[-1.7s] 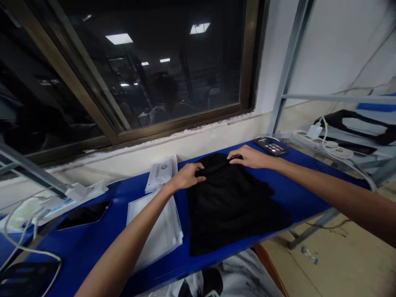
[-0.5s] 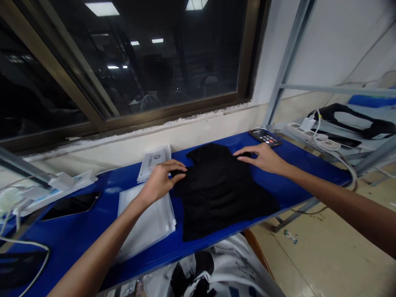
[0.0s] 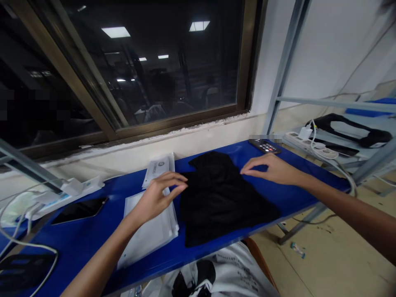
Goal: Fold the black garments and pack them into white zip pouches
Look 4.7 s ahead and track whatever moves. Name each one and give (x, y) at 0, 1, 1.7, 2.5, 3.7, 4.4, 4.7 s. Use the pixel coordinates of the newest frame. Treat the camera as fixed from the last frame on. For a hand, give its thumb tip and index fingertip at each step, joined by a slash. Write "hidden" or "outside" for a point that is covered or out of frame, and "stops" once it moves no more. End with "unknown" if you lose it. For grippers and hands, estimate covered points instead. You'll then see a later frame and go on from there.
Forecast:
black garment: (213, 183) (214, 177) (213, 172) (211, 175) (210, 175) (217, 193) (218, 194)
left hand: (185, 189)/(189, 191) (191, 174)/(191, 173) (194, 160)/(193, 161) (197, 170)/(197, 167) (197, 177)/(196, 170) (199, 210)/(200, 208) (192, 208)/(206, 201)
right hand: (245, 175)/(241, 176) (227, 168)/(226, 167) (228, 156)/(230, 159) (223, 165)/(221, 164) (223, 169)/(219, 164) (247, 199)/(246, 203) (248, 196)/(236, 195)

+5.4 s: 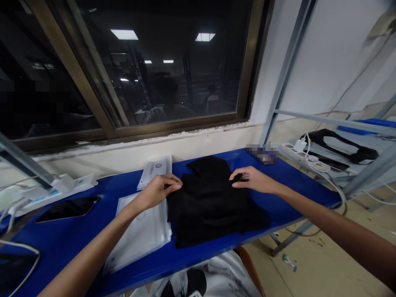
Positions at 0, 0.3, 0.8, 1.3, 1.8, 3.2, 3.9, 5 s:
black garment: (207, 190) (207, 187) (195, 188) (188, 187) (202, 195) (191, 187) (209, 175) (207, 177)
white ROCKBROS zip pouch: (141, 227) (141, 227) (141, 227) (141, 227) (141, 227) (141, 227) (175, 181) (181, 168)
left hand: (182, 184)/(183, 188) (181, 189)/(187, 191) (207, 214)/(214, 207) (200, 203)/(206, 203) (195, 200)/(198, 195) (174, 173)/(175, 173) (172, 186)/(175, 176) (188, 193)/(201, 166)
right hand: (231, 185)/(230, 181) (238, 188)/(232, 187) (204, 177)/(201, 182) (171, 197)/(170, 181) (211, 199)/(200, 196) (187, 191)/(189, 186) (207, 176)/(202, 172) (195, 175)/(198, 170)

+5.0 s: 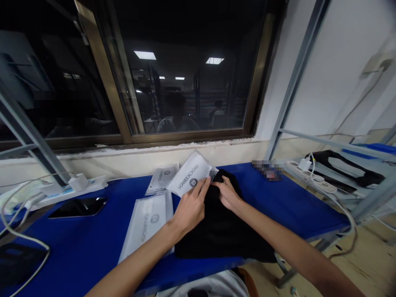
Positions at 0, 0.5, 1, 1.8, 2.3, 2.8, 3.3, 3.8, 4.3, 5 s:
black garment: (216, 186) (211, 187) (213, 186) (215, 185) (220, 177) hidden hidden hidden (195, 175) hidden
white ROCKBROS zip pouch: (192, 176) (198, 169) (194, 179) (199, 175) (198, 181) (206, 188) (202, 187) (184, 173) (195, 180) (201, 190)
left hand: (196, 201)/(212, 176) (190, 176)/(178, 157) (196, 190)/(195, 181) (203, 193)/(209, 186) (213, 200)/(220, 193) (205, 188)/(202, 178) (202, 188)/(200, 181) (184, 172)/(182, 168) (185, 177)/(185, 174) (206, 188)/(209, 186)

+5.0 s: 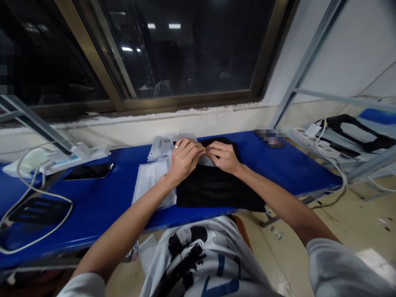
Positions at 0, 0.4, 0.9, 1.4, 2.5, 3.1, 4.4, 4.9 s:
black garment: (217, 183) (217, 183) (217, 183) (217, 183) (218, 175) (217, 176) (216, 174) (216, 165)
white ROCKBROS zip pouch: (198, 154) (204, 151) (209, 132) (164, 132) (163, 145) stops
left hand: (203, 153)/(206, 151) (193, 140)/(191, 139) (175, 129)/(189, 141) (155, 122)/(153, 127) (201, 138)/(199, 132) (217, 154)/(217, 152) (188, 173)/(200, 169) (184, 162)/(190, 155)
right hand: (207, 152)/(204, 157) (222, 136)/(219, 138) (230, 129)/(232, 136) (207, 148)/(209, 146) (230, 142)/(229, 141) (243, 150)/(239, 150) (247, 176)/(232, 174) (247, 157)/(249, 154)

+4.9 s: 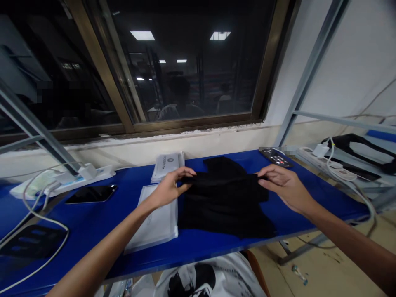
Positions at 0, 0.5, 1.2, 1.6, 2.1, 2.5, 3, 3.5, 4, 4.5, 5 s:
black garment: (223, 188) (222, 193) (222, 187) (224, 182) (220, 184) (203, 181) (203, 180) (208, 186) (207, 180) (203, 188) (217, 175)
white ROCKBROS zip pouch: (155, 216) (155, 216) (155, 216) (155, 216) (155, 216) (155, 216) (155, 216) (155, 216) (155, 216) (155, 216) (165, 201)
left hand: (190, 185)/(196, 177) (197, 196)/(198, 187) (203, 180)/(207, 177) (209, 178)/(211, 174) (207, 200)/(219, 191) (207, 199)/(214, 199) (199, 190)/(208, 186) (203, 187)/(209, 178) (196, 172)/(201, 163) (193, 172)/(193, 176) (164, 203)/(169, 199)
right hand: (256, 181)/(258, 177) (248, 188)/(244, 185) (242, 184)/(238, 180) (238, 179)/(237, 175) (256, 194)/(244, 197) (200, 170)/(194, 172) (202, 169)/(198, 162) (216, 188)/(208, 189) (218, 165)/(215, 166) (204, 193)/(204, 186) (217, 172)/(215, 168)

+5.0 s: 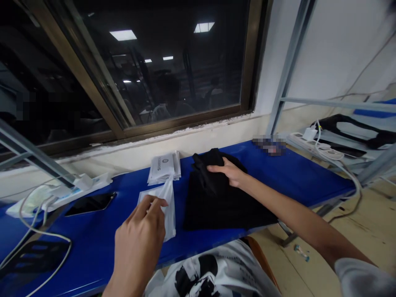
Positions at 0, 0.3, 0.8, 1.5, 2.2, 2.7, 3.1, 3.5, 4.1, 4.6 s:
black garment: (209, 171) (212, 167) (217, 159) hidden hidden hidden hidden hidden hidden hidden
white ROCKBROS zip pouch: (161, 202) (197, 157) (196, 171) (206, 177) (185, 160) (198, 164) (210, 160) (178, 168) (161, 163) (163, 165)
left hand: (159, 204)/(166, 200) (188, 177)/(194, 165) (213, 188)/(219, 169) (206, 177)/(202, 169) (181, 160)/(178, 156) (220, 156)/(218, 157) (194, 144)/(193, 145) (176, 136)/(177, 136) (159, 151)/(158, 157) (179, 139)/(182, 141)
right hand: (209, 169)/(208, 165) (215, 170)/(212, 167) (211, 162)/(210, 158) (206, 164)/(206, 162) (206, 165)/(205, 164) (217, 157)/(211, 161) (230, 143)/(226, 147) (200, 170)/(193, 160) (153, 168)/(156, 158) (221, 156)/(219, 151)

